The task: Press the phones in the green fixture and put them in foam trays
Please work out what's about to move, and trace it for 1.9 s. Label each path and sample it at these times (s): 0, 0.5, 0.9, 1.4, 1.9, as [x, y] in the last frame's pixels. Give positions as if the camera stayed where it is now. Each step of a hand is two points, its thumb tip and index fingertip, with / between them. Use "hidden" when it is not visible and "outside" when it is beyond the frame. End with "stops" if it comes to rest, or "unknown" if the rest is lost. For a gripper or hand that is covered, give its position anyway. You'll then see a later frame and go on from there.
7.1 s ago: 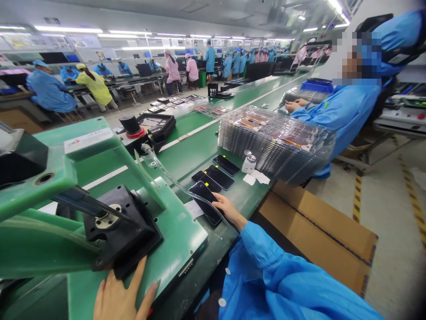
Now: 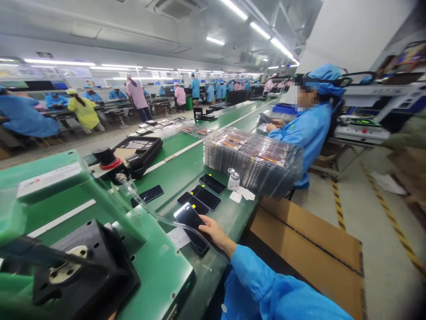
blue phone with black screen: [192, 225] [194, 223] [193, 226] [194, 229] [215, 217]
right hand: [198, 228]/[193, 220] [200, 228]/[194, 220] [198, 228]/[194, 218] [197, 229]/[194, 219] [218, 222]/[213, 213]

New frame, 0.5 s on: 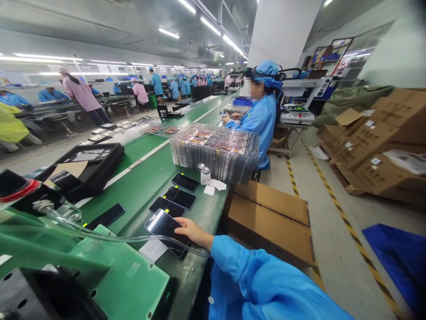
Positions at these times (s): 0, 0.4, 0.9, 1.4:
blue phone with black screen: [167, 230] [167, 233] [168, 236] [189, 217]
right hand: [173, 234]/[168, 226] [172, 234]/[168, 224] [171, 235]/[169, 225] [191, 222]/[186, 214]

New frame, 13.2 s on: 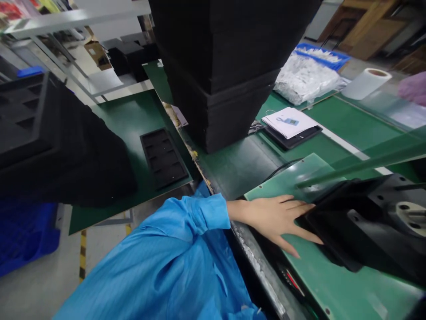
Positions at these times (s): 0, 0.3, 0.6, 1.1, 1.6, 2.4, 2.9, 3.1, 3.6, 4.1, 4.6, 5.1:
blue phone with black screen: hidden hidden hidden hidden hidden hidden hidden hidden hidden hidden [334, 242] [320, 224]
left hand: [299, 257]/[325, 239] [302, 259]/[327, 240] [299, 252]/[324, 239] [298, 251]/[321, 238] [299, 251]/[321, 237] [301, 243]/[317, 229] unknown

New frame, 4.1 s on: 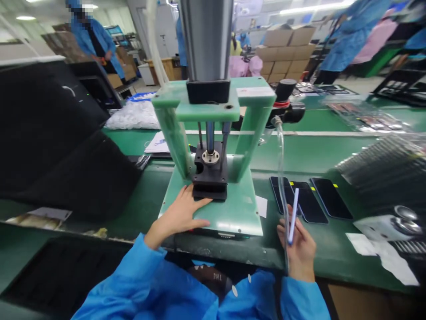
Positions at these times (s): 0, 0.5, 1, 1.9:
blue phone with black screen: hidden [210, 198] [188, 201] [156, 198]
blue phone with black screen: [293, 216] [357, 266] [269, 262] [210, 182]
left hand: [208, 224]/[212, 199] [209, 198]/[208, 191] [174, 213]/[180, 204] [165, 231]/[154, 207]
right hand: [294, 223]/[289, 210] [348, 266]/[330, 235] [277, 253]/[263, 229] [216, 186]/[222, 183]

